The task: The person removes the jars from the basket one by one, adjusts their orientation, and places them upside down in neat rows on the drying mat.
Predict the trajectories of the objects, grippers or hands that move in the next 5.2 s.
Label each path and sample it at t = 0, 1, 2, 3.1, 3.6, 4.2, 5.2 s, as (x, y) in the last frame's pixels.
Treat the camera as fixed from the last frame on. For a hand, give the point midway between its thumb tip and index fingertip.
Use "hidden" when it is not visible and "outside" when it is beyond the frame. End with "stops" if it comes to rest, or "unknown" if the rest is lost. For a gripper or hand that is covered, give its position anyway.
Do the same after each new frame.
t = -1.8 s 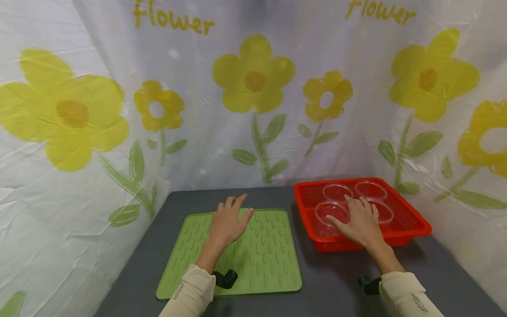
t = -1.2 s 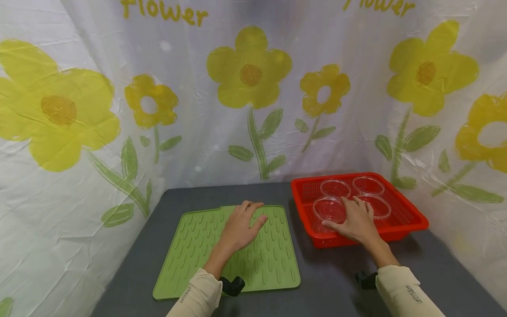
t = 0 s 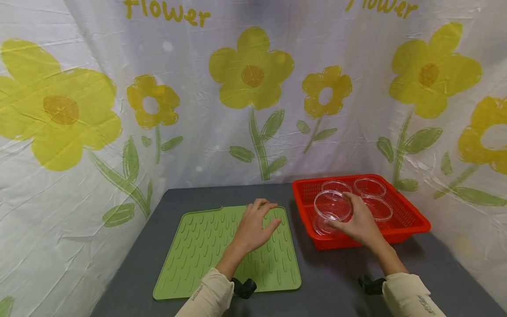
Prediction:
clear plastic jar: (330, 213) (306, 202) (281, 208) (271, 205) (272, 209) (270, 216) (270, 213)
left hand: (275, 212) (281, 202) (273, 204) (257, 203) (253, 204) (263, 208) (252, 207)
right hand: (329, 207) (307, 195) (283, 199) (276, 206) (274, 212) (270, 219) (279, 207)

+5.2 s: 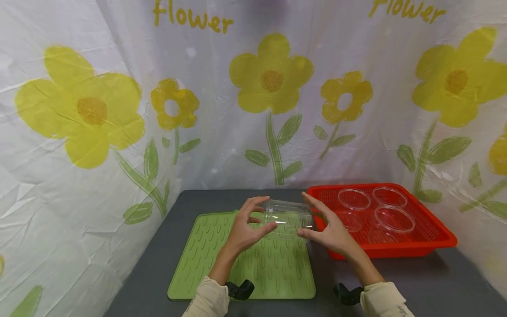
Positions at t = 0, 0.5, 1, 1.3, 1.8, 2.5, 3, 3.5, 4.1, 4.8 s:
clear plastic jar: (286, 217) (282, 213) (283, 215) (282, 216) (290, 219) (287, 217) (281, 212) (274, 211) (267, 213) (248, 215)
left hand: (268, 211) (259, 209) (260, 210) (264, 211) (283, 223) (277, 218) (270, 214) (264, 212) (237, 213) (199, 242)
right hand: (295, 212) (298, 210) (297, 209) (296, 209) (285, 215) (283, 212) (285, 208) (277, 207) (269, 206) (247, 205)

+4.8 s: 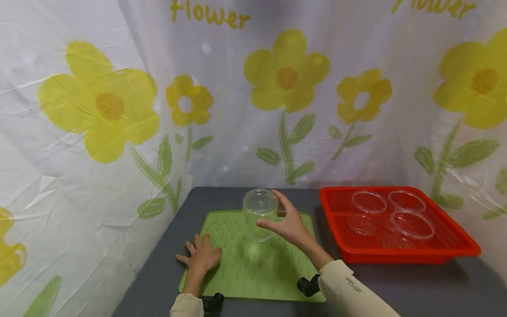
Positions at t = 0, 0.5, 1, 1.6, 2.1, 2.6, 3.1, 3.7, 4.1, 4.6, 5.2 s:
clear plastic jar: (260, 214) (251, 216) (241, 217) (228, 216) (220, 218) stops
right hand: (260, 205) (250, 205) (239, 207) (226, 206) (219, 207) (218, 207) (228, 205) (255, 199) (271, 196) (315, 190) (375, 193)

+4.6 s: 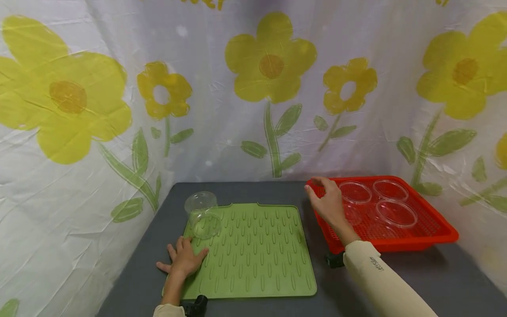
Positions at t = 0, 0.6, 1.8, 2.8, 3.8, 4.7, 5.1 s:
clear plastic jar: (391, 221) (391, 221) (390, 219) (397, 209) (371, 190) (314, 202) (298, 211)
left hand: (195, 244) (195, 243) (196, 243) (194, 238) (200, 214) (263, 204) (279, 210)
right hand: (303, 184) (362, 185) (390, 210) (396, 194) (369, 178) (309, 193) (291, 201)

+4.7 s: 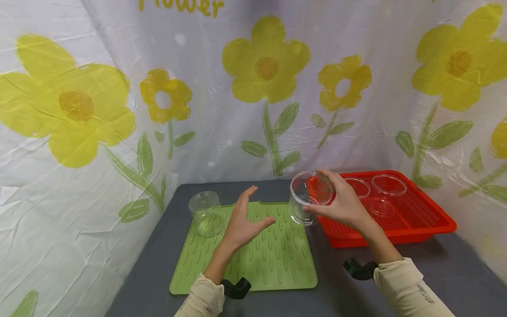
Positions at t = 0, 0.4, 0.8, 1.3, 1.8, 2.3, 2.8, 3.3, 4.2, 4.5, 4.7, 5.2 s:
clear plastic jar: (309, 197) (294, 206) (285, 206) (277, 204) (277, 203) (277, 203) (280, 212) (279, 216) (276, 214) stops
left hand: (261, 201) (277, 205) (276, 202) (266, 200) (261, 200) (260, 201) (264, 203) (271, 210) (253, 208) stops
right hand: (305, 189) (288, 197) (279, 197) (279, 198) (278, 203) (276, 204) (277, 213) (276, 218) (285, 210) stops

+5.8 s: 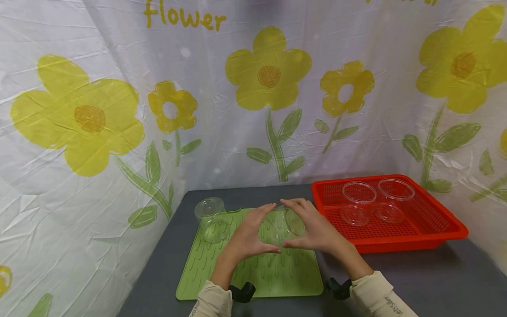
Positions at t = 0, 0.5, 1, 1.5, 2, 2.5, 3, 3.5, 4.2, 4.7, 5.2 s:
clear plastic jar: (282, 225) (281, 224) (279, 220) (273, 216) (270, 217) (268, 217) (265, 218) (262, 217) (254, 215) (250, 216) (249, 215)
right hand: (277, 222) (275, 221) (277, 215) (277, 210) (272, 210) (269, 209) (266, 209) (262, 207) (253, 205) (249, 206) (249, 205)

